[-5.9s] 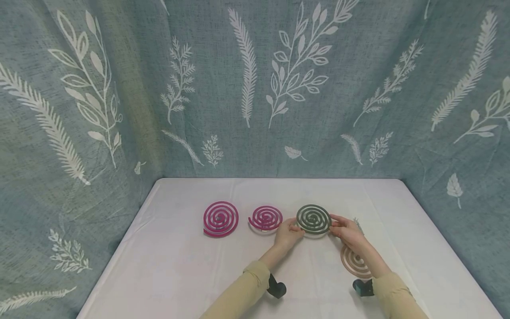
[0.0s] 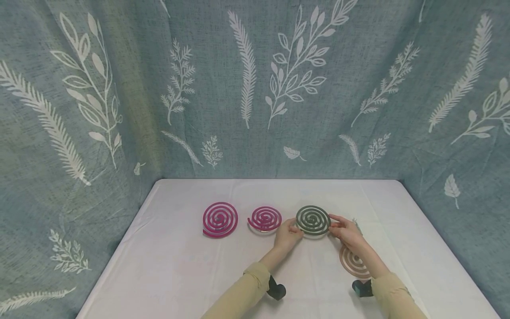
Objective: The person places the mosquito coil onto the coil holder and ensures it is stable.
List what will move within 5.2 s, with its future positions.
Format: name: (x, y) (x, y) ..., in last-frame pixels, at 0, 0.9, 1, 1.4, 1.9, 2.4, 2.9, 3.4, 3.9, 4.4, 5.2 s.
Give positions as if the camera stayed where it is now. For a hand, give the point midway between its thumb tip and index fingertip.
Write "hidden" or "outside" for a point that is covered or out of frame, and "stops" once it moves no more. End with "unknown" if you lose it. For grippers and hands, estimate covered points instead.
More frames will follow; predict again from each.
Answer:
left hand: (289, 224) (289, 224) (288, 224) (288, 224) (288, 225) (288, 225) (295, 227) (305, 231) (317, 239) (323, 246) (326, 260)
right hand: (317, 220) (317, 221) (317, 220) (317, 221) (318, 221) (321, 222) (323, 225) (327, 229) (339, 231) (352, 239) (363, 253)

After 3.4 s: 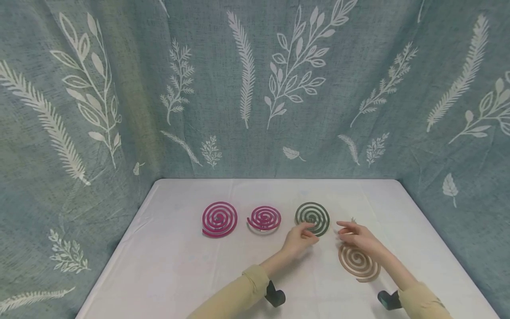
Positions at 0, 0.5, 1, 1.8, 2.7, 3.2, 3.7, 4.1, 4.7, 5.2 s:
tan mosquito coil: (359, 261) (359, 261) (359, 261) (359, 261) (358, 261) (353, 254) (350, 246) (349, 233) (351, 219) (351, 215)
left hand: (305, 230) (316, 239) (322, 246) (325, 259) (328, 255) (328, 248) (324, 236) (321, 228) (323, 218) (324, 218)
right hand: (326, 228) (338, 230) (351, 239) (362, 252) (359, 251) (357, 249) (354, 241) (353, 228) (359, 217) (356, 216)

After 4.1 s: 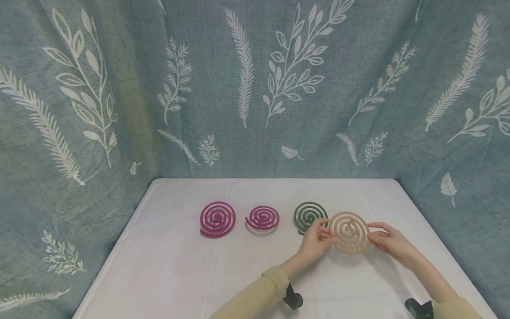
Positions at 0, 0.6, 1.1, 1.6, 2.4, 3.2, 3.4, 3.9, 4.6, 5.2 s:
tan mosquito coil: (348, 232) (350, 219) (350, 215) (351, 214) (353, 211) (353, 211) (352, 212) (353, 214) stops
left hand: (320, 228) (321, 217) (323, 218) (324, 215) (326, 215) (328, 217) (328, 218) (328, 221) (330, 224) (330, 226)
right hand: (351, 227) (358, 217) (355, 216) (355, 216) (356, 214) (357, 214) (357, 215) stops

